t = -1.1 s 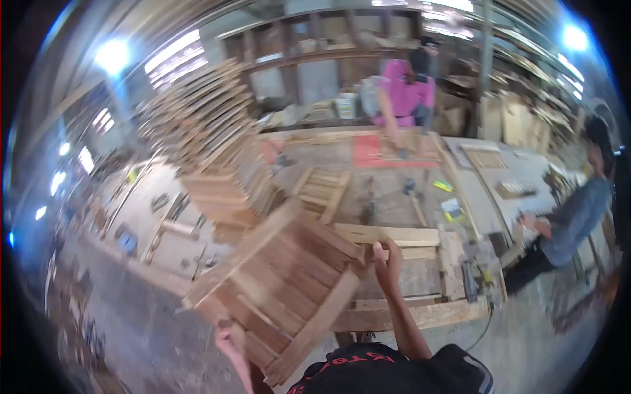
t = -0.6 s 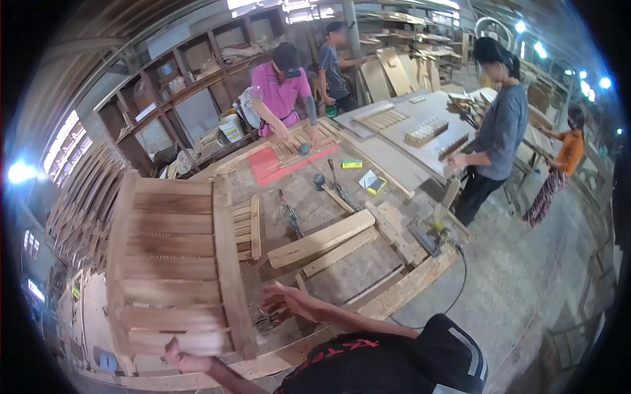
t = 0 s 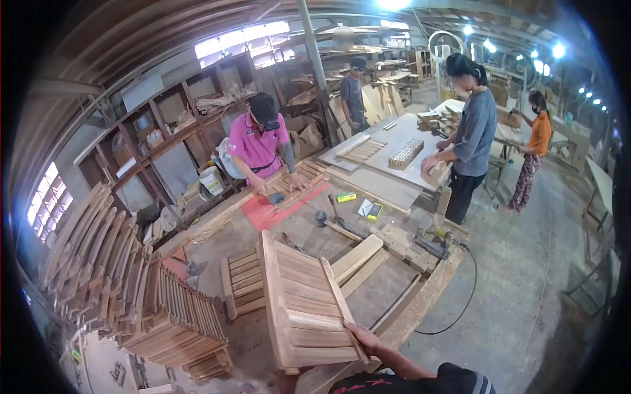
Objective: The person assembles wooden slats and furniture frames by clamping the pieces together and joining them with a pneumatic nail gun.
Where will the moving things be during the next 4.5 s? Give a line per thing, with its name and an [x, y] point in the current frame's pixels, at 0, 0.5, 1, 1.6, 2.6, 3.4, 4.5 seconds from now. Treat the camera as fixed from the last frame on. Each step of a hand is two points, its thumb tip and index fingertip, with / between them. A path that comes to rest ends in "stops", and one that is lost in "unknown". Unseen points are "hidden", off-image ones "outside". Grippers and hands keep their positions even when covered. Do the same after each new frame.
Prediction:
slatted wooden panel: [308, 303] [301, 295] [293, 302] [153, 250] [57, 249] [51, 251] hidden
left hand: [284, 365]/[287, 351] [274, 326]/[279, 325] [291, 328]/[288, 326] [217, 350]/[221, 336] outside outside [336, 386]/[341, 379]
right hand: [346, 323]/[342, 329] [348, 277]/[360, 275] [381, 318]/[362, 328] [256, 261]/[248, 248] [128, 246]/[137, 252] [70, 198]/[69, 204] [382, 337]/[382, 342]

